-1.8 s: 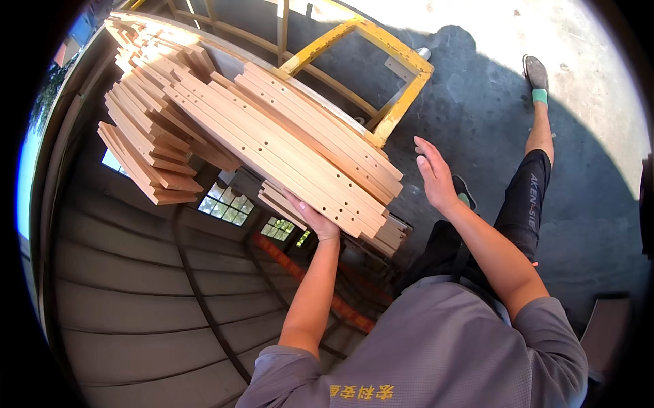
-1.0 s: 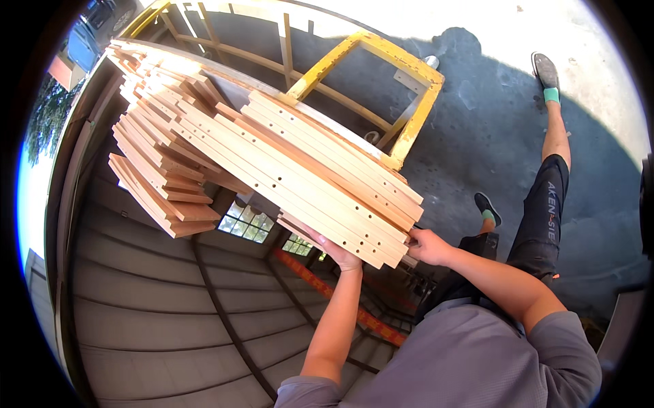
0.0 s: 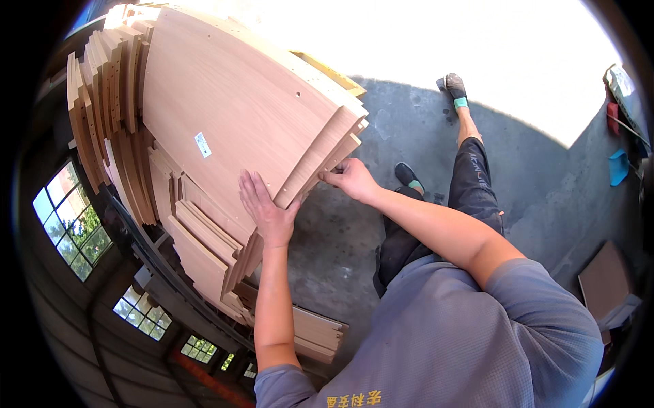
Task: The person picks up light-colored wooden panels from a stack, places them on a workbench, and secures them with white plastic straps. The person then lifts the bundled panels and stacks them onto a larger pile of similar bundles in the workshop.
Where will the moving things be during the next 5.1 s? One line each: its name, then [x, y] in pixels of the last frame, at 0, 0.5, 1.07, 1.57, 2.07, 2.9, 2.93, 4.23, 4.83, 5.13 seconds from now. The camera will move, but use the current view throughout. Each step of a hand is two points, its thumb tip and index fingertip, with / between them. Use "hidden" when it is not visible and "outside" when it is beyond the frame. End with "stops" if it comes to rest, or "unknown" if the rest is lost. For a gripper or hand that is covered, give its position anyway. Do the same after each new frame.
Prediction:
light wooden panel with white label: [342, 153] [328, 146] [319, 151] [366, 174] [365, 168] [342, 195] [351, 199] [491, 249] [536, 336] [500, 367]
left hand: [299, 197]/[254, 173] [253, 183]/[229, 165] [243, 218]/[257, 200] [315, 248]/[282, 242] [350, 186]/[309, 167] [319, 161]/[267, 135] [318, 161]/[266, 134] [420, 297]/[419, 266] [405, 407]/[410, 398] outside
right hand: [323, 174]/[327, 178] [308, 167]/[319, 171] [315, 150]/[321, 148] [355, 188]/[355, 183] [341, 200]/[337, 190] [360, 232]/[358, 214] [365, 234]/[364, 217] [550, 306]/[560, 271] [596, 308]/[597, 272] [596, 312]/[602, 275]

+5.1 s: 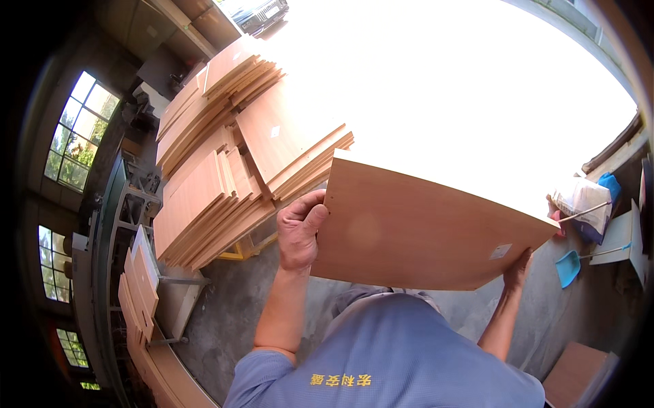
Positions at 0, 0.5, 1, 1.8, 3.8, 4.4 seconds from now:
light wooden panel with white label: [424, 230] [358, 301] [258, 380] outside outside hidden
left hand: [324, 209]/[330, 192] [200, 335]/[238, 321] outside outside unknown
right hand: [533, 252]/[521, 232] [489, 226]/[468, 216] [372, 276]/[367, 270] [227, 354]/[224, 347] outside outside

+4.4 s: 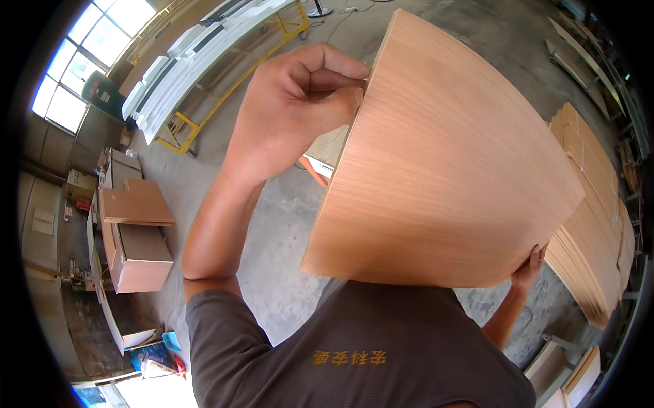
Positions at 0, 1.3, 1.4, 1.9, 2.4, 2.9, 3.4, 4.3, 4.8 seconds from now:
light wooden panel with white label: [445, 168] [434, 150] [433, 149] [436, 149] [407, 140] [424, 160] [422, 156] [423, 159] [444, 157]
left hand: [356, 96]/[364, 80] [326, 117]/[339, 72] [325, 112]/[339, 71] [330, 94]/[341, 70] [324, 107]/[337, 73] [315, 134]/[326, 89] [312, 135]/[319, 87] [325, 120]/[347, 70] [376, 143]/[394, 8]
right hand: [537, 247]/[544, 231] [536, 230]/[543, 214] stops

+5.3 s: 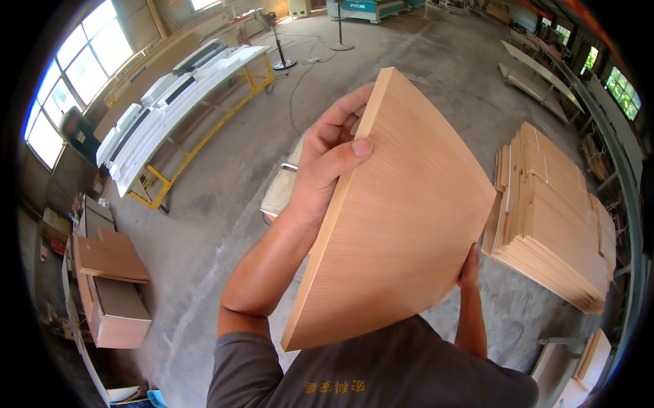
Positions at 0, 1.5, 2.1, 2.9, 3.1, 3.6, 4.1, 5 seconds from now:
light wooden panel with white label: [404, 214] [384, 214] [373, 207] [372, 209] [373, 210] [371, 209] [369, 209] [364, 213]
small stack of wooden panels: [310, 244] [310, 244] [310, 244] [378, 169] [387, 176] [389, 187] [391, 202] [379, 206]
left hand: [376, 144]/[381, 90] [335, 219]/[336, 222] [333, 205]/[324, 193] [333, 215]/[322, 206] [334, 217]/[323, 206] [333, 211]/[323, 201] [320, 221]/[313, 230] [306, 228]/[310, 237]
right hand: [476, 243]/[465, 233] [440, 253]/[430, 250] [400, 253]/[417, 236] [388, 267]/[411, 252] [390, 270]/[412, 254] [389, 266]/[411, 250] [393, 265]/[406, 266] [399, 258]/[405, 258]

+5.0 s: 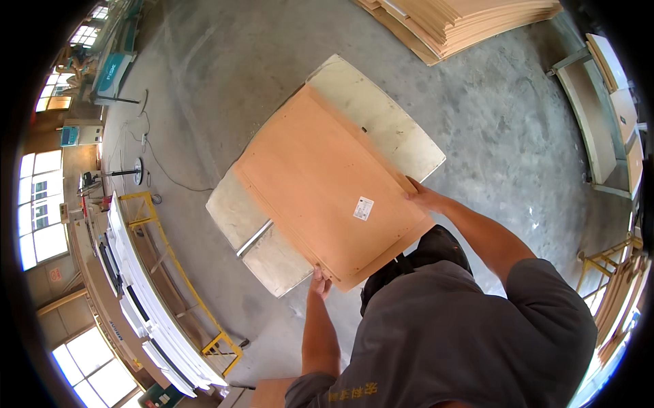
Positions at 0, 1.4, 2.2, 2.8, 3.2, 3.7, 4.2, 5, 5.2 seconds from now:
light wooden panel with white label: [327, 187] [345, 209] stops
small stack of wooden panels: [331, 190] [346, 214] stops
white plastic strap: [254, 238] [254, 238] [231, 191] [285, 160] [252, 107] [264, 115] [260, 146] [281, 151] [290, 147]
left hand: [317, 265]/[326, 256] [254, 264]/[253, 270] [301, 180]/[299, 170] [180, 258]/[174, 248] [119, 275]/[119, 266] [121, 277]/[121, 269] [124, 288]/[124, 277] [165, 227]/[159, 217] [203, 201]/[200, 191]
right hand: [402, 195]/[403, 179] [371, 229]/[331, 201] [322, 210]/[296, 206] [432, 72]/[433, 72] [396, 91]/[397, 93] [396, 97]/[396, 98] [373, 115]/[375, 119] [417, 238]/[415, 204] [417, 236]/[413, 201]

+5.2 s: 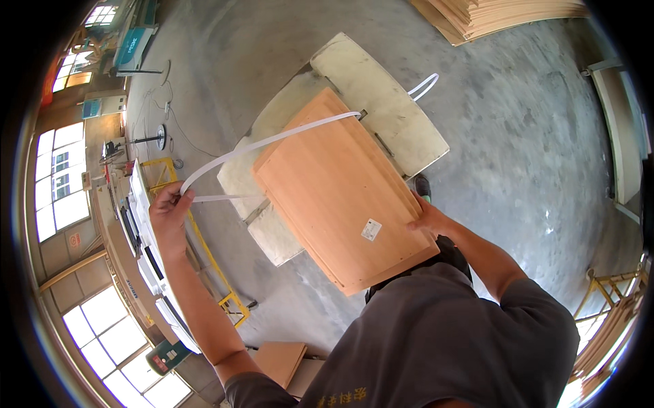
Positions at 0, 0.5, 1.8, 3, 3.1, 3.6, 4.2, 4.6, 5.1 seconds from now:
light wooden panel with white label: [342, 194] [346, 195] [349, 198] [337, 199] [332, 203] [349, 197] [337, 189] [301, 145] [300, 128]
small stack of wooden panels: [344, 196] [348, 197] [353, 200] [339, 201] [334, 204] [352, 199] [339, 191] [306, 150] [304, 133]
white plastic strap: [266, 142] [304, 135] [296, 159] [296, 159] [296, 159] [296, 159] [291, 140] [257, 91] [255, 81]
left hand: [189, 193]/[187, 184] [257, 184]/[250, 175] [349, 255]/[345, 244] [298, 139]/[285, 133] [335, 136]/[314, 120] [334, 261]/[329, 255] [318, 276]/[323, 261] [269, 217]/[280, 213] [284, 197]/[285, 200]
right hand: [409, 227]/[412, 190] [416, 230]/[416, 193] [428, 201]/[435, 190] [380, 190]/[381, 160] [382, 188]/[382, 159] [430, 207]/[439, 192] [411, 213]/[415, 200] [354, 164]/[371, 140] [369, 171]/[387, 154]

